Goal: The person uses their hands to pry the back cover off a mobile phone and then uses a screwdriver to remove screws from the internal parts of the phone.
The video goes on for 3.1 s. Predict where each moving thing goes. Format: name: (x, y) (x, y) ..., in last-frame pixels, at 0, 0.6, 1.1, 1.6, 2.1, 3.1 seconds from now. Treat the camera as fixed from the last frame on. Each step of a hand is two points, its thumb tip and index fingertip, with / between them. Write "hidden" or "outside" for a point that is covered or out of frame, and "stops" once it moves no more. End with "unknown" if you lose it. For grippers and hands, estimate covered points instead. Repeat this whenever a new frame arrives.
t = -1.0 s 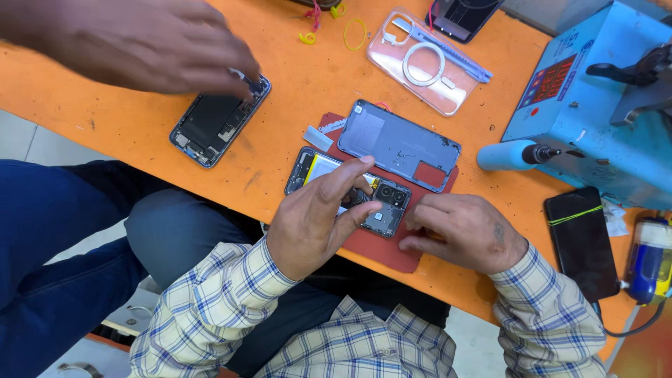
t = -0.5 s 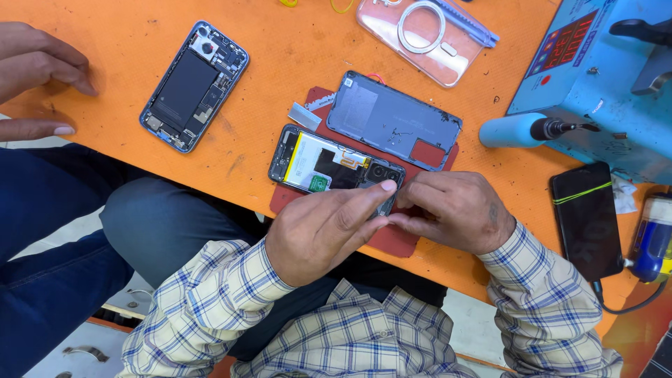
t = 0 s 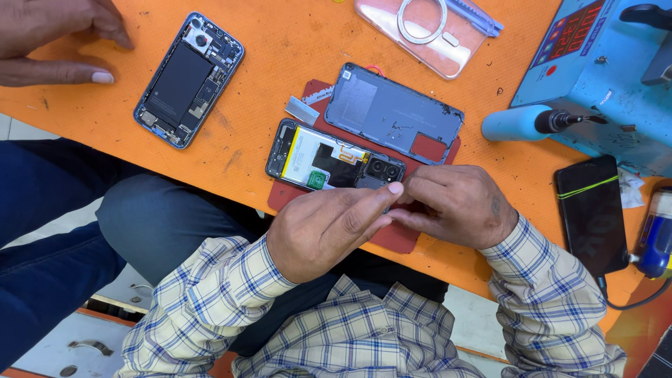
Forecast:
left hand: (386, 223)/(394, 182) (389, 222)/(406, 198) (385, 235)/(417, 219) (386, 248)/(418, 238) (390, 250)/(421, 237) (375, 195)/(339, 155)
right hand: (395, 216)/(407, 202) (397, 222)/(406, 199) (401, 224)/(403, 199) (406, 206)/(399, 172) (394, 228)/(393, 197) (419, 154)/(419, 142)

